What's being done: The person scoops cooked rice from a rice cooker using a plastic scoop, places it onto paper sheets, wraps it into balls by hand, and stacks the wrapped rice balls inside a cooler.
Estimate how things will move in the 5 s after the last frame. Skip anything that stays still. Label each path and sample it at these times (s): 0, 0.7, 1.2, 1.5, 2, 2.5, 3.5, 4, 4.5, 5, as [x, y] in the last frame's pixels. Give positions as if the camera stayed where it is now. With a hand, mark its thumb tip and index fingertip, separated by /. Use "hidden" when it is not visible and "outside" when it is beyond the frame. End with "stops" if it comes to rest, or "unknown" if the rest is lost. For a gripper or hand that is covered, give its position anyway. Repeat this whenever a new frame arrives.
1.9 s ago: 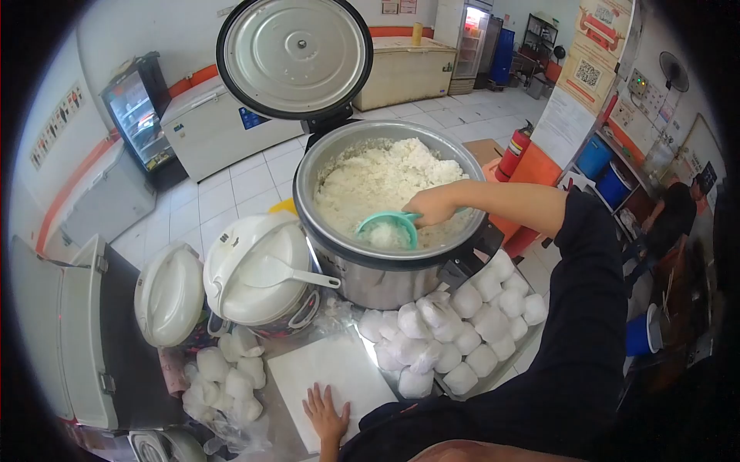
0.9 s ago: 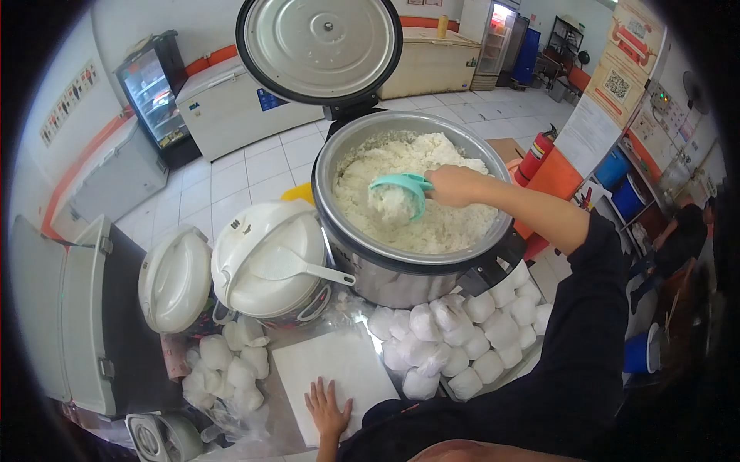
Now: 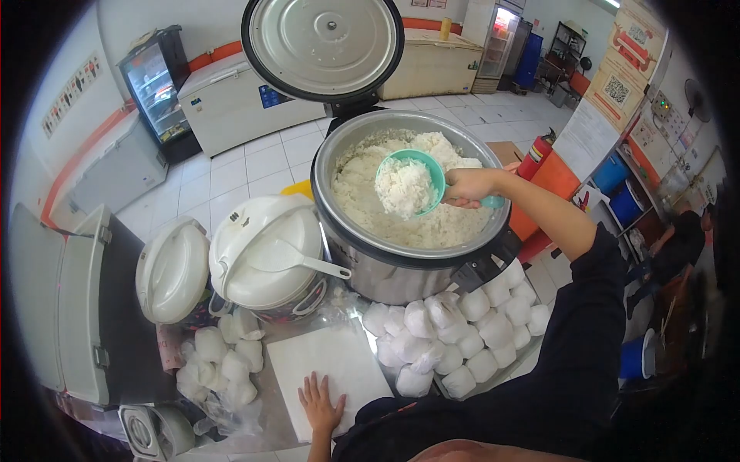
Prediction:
teal plastic scoop: [416, 184] [333, 371] [333, 393] [325, 394] [343, 345] [327, 287] [216, 343] [288, 147] [387, 210] hidden
large steel rice cooker lid: [324, 40] [324, 40] [324, 40] [324, 40] [324, 40] [324, 40] [363, 15] [445, 147] [438, 224] [438, 224]
ball of cooked rice: [405, 187] [334, 376] [332, 379] [331, 382] stops
left hand: [344, 397]/[325, 378] [336, 413]/[297, 383] [338, 416]/[293, 384] [336, 416]/[293, 391] [376, 395]/[375, 365] [409, 334]/[390, 305] [280, 359]/[268, 354] [296, 243]/[279, 218] [358, 198]/[335, 180] [323, 417]/[314, 421]
right hand: [441, 201]/[450, 207] [350, 363]/[343, 353] [357, 400]/[332, 387] [347, 403]/[335, 381] [382, 398]/[378, 342] [400, 250]/[371, 229] outside [531, 137]/[529, 112] [564, 297]/[565, 284] [349, 421]/[351, 411]

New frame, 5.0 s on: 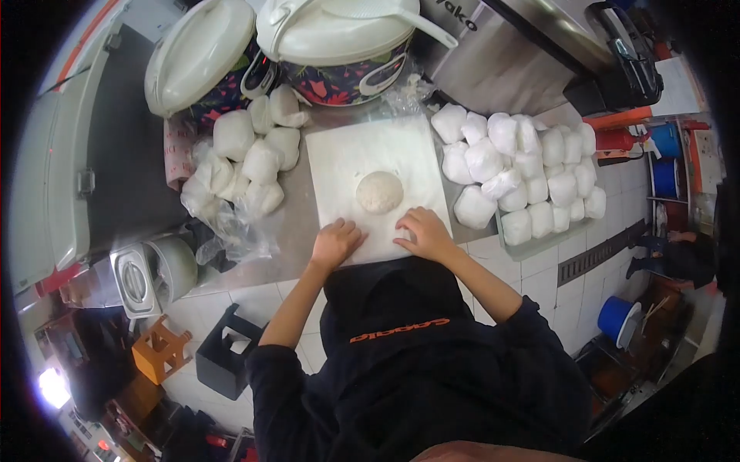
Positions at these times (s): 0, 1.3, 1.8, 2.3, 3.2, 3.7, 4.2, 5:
white wrapping paper sheet: [377, 188] [378, 194] [375, 186] [379, 196] [380, 208] [379, 204] [378, 199] [374, 197]
ball of cooked rice: [379, 192] [379, 192] [379, 192] [379, 192] [380, 208] [379, 204] [378, 199] [374, 197]
left hand: [365, 235]/[353, 240] [324, 199]/[329, 207] [331, 205]/[325, 199] [358, 174]/[362, 143] [348, 223]/[353, 216] [356, 203]/[353, 191] [358, 209]/[357, 195] [370, 199]/[368, 188]
right hand: [397, 243]/[403, 230] [436, 204]/[437, 213] [423, 185]/[429, 173] [384, 169]/[384, 161] [411, 222]/[408, 214] [401, 202]/[407, 196] [395, 214]/[393, 200] [384, 219]/[378, 201]

